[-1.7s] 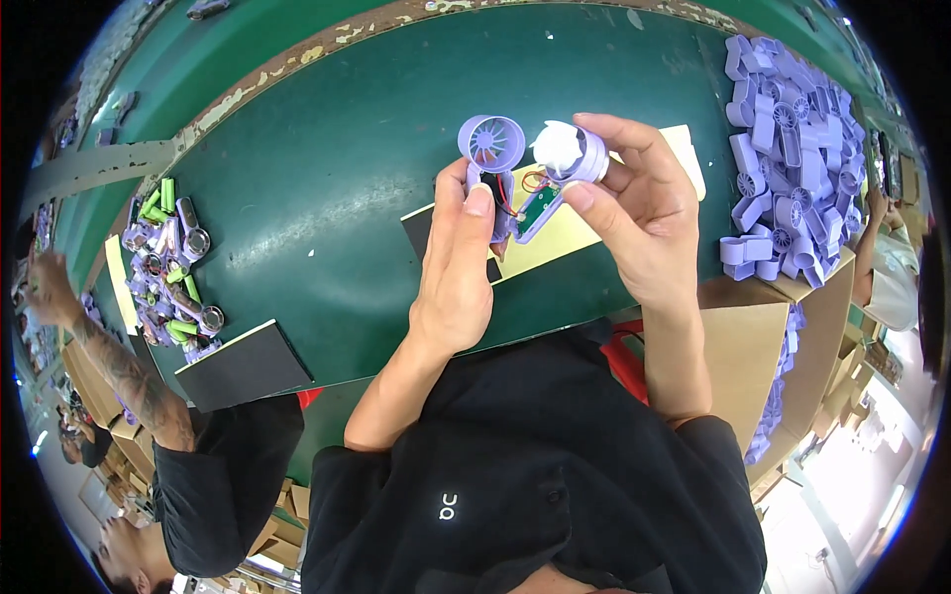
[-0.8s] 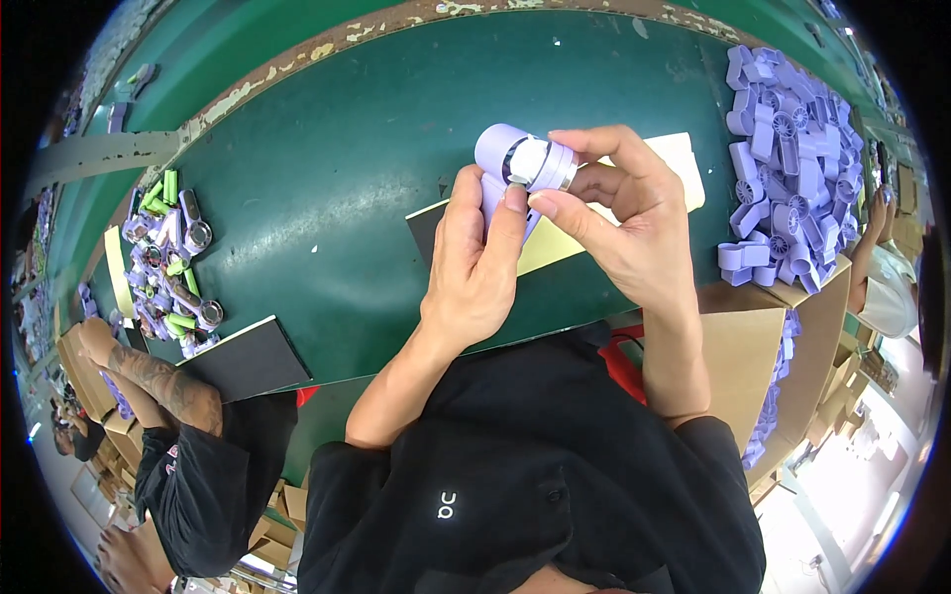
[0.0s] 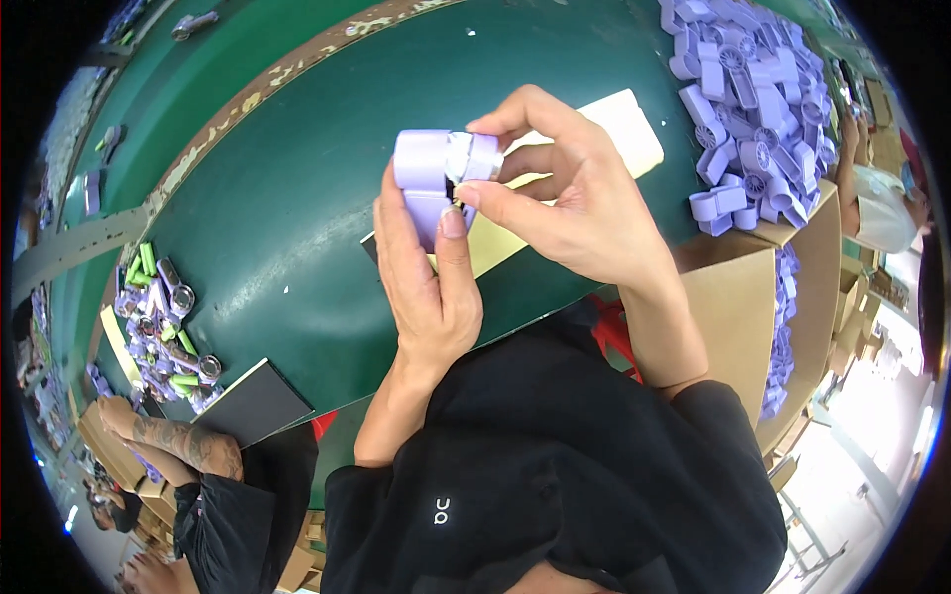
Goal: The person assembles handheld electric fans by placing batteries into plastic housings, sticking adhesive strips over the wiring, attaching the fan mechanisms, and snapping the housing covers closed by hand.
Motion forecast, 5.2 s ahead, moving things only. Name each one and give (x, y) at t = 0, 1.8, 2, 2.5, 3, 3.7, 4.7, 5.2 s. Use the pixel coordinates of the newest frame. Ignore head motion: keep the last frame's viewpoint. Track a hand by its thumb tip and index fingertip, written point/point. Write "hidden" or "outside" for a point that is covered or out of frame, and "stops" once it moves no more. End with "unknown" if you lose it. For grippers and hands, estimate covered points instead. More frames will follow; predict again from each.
purple fan housing: (423, 186) (521, 204) (514, 212) (485, 203) (440, 191) (272, 21) (104, 129) (104, 129)
fan mechanism with purple cover: (471, 171) (534, 233) (527, 238) (503, 206) (467, 183) (284, 3) hidden hidden
left hand: (445, 210)/(410, 161) (538, 272)/(485, 189) (534, 255)/(488, 187) (511, 241)/(497, 199) (481, 222)/(472, 186) (296, 15)/(295, 37) (207, 298)/(181, 301) (197, 275)/(181, 275)
right hand: (471, 188)/(484, 147) (545, 89)/(501, 155) (539, 92)/(503, 159) (488, 126)/(499, 149) (576, 125)/(550, 143) (559, 145)/(553, 153) (476, 198)/(479, 192) (463, 219)/(466, 206)

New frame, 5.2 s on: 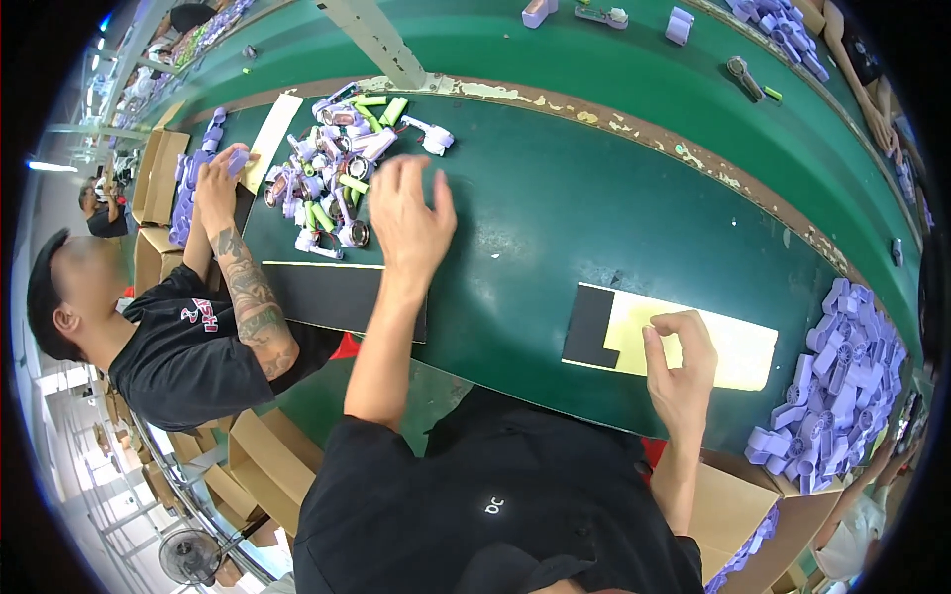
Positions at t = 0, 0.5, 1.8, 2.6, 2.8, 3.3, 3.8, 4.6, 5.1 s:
purple fan housing: hidden hidden hidden (784, 412) (787, 415) (613, 286) (615, 281) (645, 300) (666, 318)
fan mechanism with purple cover: hidden (501, 192) (669, 322) (641, 306) (639, 312) (694, 327) (718, 334) (729, 362) (719, 349)
fan mechanism with purple cover: hidden (475, 193) (493, 219) (477, 226) stops
left hand: (433, 172)/(423, 157) (480, 179)/(471, 165) (503, 198)/(487, 174) (756, 444)/(766, 422) (753, 433)/(770, 414) (597, 279)/(640, 277) (619, 293)/(592, 268) (645, 278)/(668, 286) (651, 272)/(684, 301)
right hand: (652, 331)/(660, 325) (634, 330)/(644, 327) (670, 343)/(685, 324) (623, 341)/(644, 336) (622, 339)/(640, 338) (691, 342)/(685, 341) (703, 348)/(717, 343) (729, 364)/(760, 337) (721, 356)/(748, 324)

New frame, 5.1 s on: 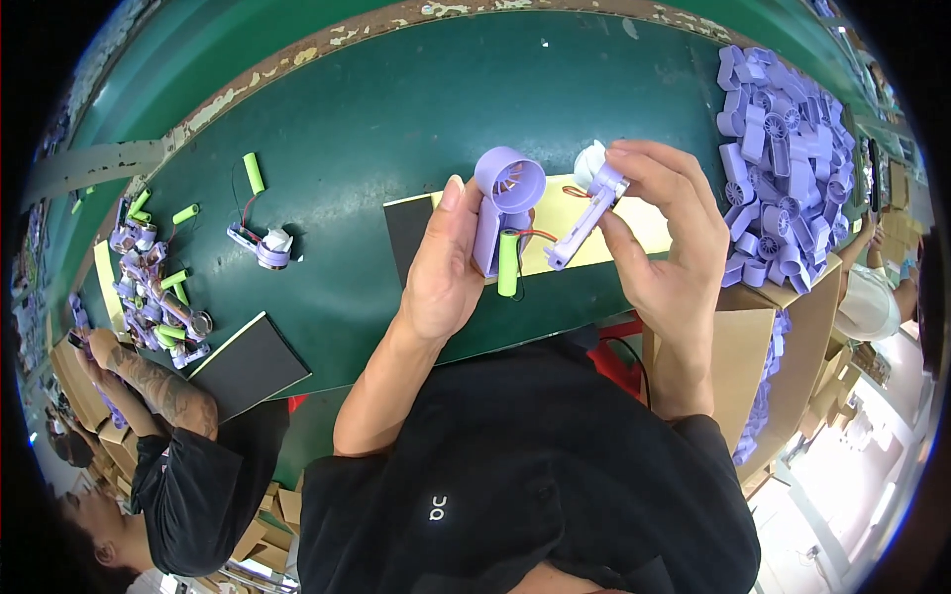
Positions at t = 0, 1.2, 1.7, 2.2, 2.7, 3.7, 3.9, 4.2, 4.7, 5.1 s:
purple fan housing: (502, 205) (503, 205) (501, 205) (510, 218) (495, 210) (415, 215) (413, 215) (439, 211) (470, 204) (475, 196)
fan mechanism with purple cover: (588, 208) (580, 197) (544, 214) (545, 221) (546, 228) (447, 206) (446, 207) (478, 216) hidden hidden
black adhesive strip: hidden hidden hidden hidden hidden (457, 273) (462, 288) (487, 267) (485, 243) (492, 229)
left hand: (438, 171)/(523, 167) (503, 227)/(483, 140) (502, 223)/(482, 143) (504, 250)/(494, 155) (492, 247)/(464, 154) (419, 236)/(373, 178) (418, 237)/(374, 175) (442, 240)/(397, 163) (459, 252)/(436, 157) (478, 251)/(443, 150)
right hand: (601, 211)/(610, 157) (600, 208)/(610, 158) (561, 242)/(560, 189) (532, 233)/(539, 218) (509, 215)/(515, 210) (471, 281)/(471, 261) (476, 290)/(482, 278) (504, 273)/(512, 258) (509, 237)/(522, 234) (528, 227)/(530, 227)

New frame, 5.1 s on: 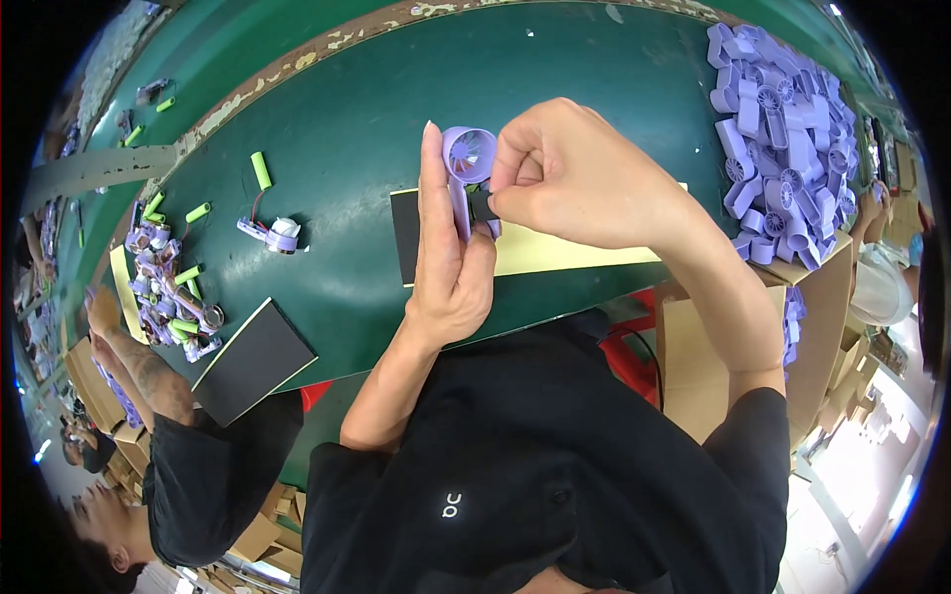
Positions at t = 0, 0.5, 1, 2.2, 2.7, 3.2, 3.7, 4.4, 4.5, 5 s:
purple fan housing: (468, 178) (463, 174) (468, 173) (488, 193) (480, 191) (469, 181) (478, 181) (482, 181) (483, 181) (502, 185)
fan mechanism with purple cover: hidden hidden hidden (533, 205) (524, 207) (545, 178) (551, 183) (521, 179) (523, 179) (538, 185)
left hand: (475, 232)/(435, 136) (475, 222)/(431, 129) (478, 217)/(439, 133) (494, 210)/(460, 138) (478, 208)/(463, 143) (435, 217)/(453, 147) (463, 193)/(459, 140) (498, 198)/(488, 136) (498, 201)/(485, 136) (504, 209)/(480, 136)
right hand: (517, 200)/(520, 201) (507, 198)/(501, 202) (494, 194)/(493, 191) (552, 174)/(560, 141) (541, 173)/(515, 184) (561, 179)/(569, 136) (560, 191)/(575, 139) (515, 186)/(543, 148) (514, 185)/(544, 150) (524, 185)/(551, 153)

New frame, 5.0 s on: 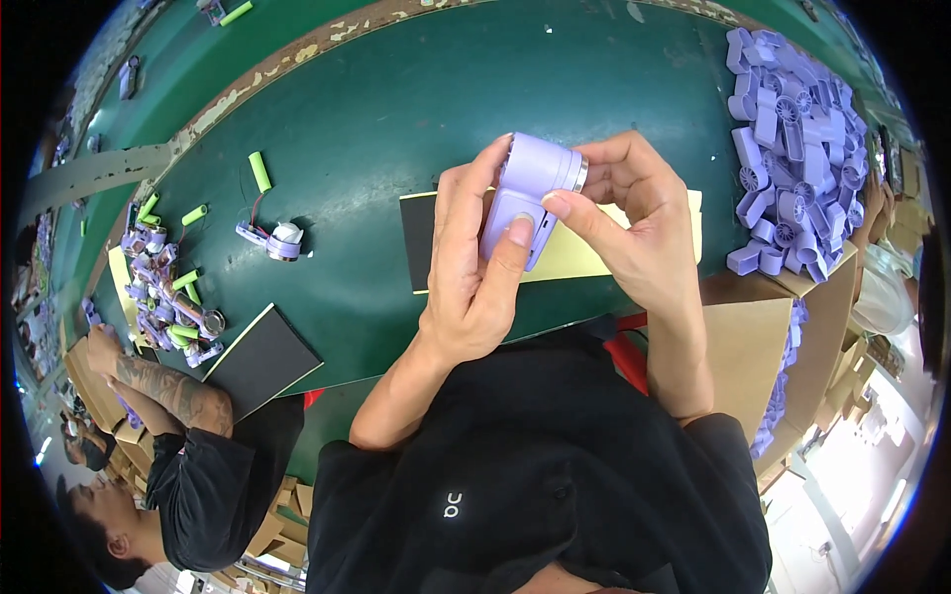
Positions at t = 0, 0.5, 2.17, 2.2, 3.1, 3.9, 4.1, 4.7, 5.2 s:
purple fan housing: (520, 198) (526, 198) (486, 167) (489, 168) outside hidden hidden hidden hidden
fan mechanism with purple cover: (559, 199) (564, 197) (486, 167) (489, 168) outside hidden hidden hidden hidden
fan mechanism with purple cover: (273, 239) (273, 239) (273, 239) (273, 239) (273, 239) (273, 239) (284, 244) (529, 163) (637, 156)
left hand: (522, 223)/(498, 143) (543, 233)/(512, 143) (481, 195)/(498, 161) (484, 195)/(501, 162) outside (392, 174)/(344, 130) (300, 224)/(241, 217) (514, 182)/(515, 146) (628, 155)/(611, 97)
right hand: (545, 200)/(572, 164) (547, 198)/(564, 157) (622, 180)/(592, 188) (619, 180)/(591, 189) (588, 173)/(579, 178) (577, 164)/(579, 170) (532, 190)/(539, 195) (544, 187)/(506, 165) (645, 177)/(616, 148)

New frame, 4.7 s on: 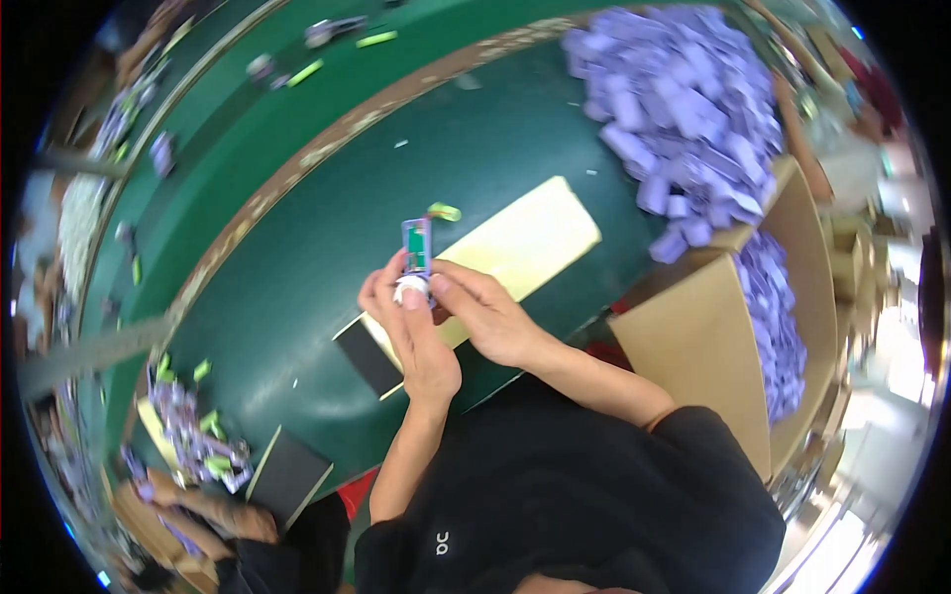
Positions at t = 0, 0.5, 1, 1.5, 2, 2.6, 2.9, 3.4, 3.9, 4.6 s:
fan mechanism with purple cover: (416, 264) (505, 216) (497, 246) (507, 232) (515, 209) (490, 247) (456, 267) (429, 244) (430, 250) (455, 267)
purple fan housing: hidden hidden (605, 94) (383, 170) (345, 292) (394, 289) (415, 290) (426, 299) (423, 300) (414, 298)
left hand: (404, 287)/(407, 252) (464, 233)/(457, 181) (593, 119)/(600, 97) (402, 155)/(392, 161) (367, 299)/(351, 278) (371, 289)/(406, 281) (385, 286)/(427, 263) (395, 309)/(438, 255) (422, 331)/(390, 247) (413, 312)/(389, 250)
right hand: (435, 279)/(407, 269) (519, 230)/(489, 216) (491, 263)/(495, 246) (508, 255)/(509, 235) (519, 234)/(520, 202) (509, 218)/(472, 216) (476, 230)/(426, 238) (457, 220)/(409, 216) (461, 218)/(409, 221) (480, 275)/(446, 250)

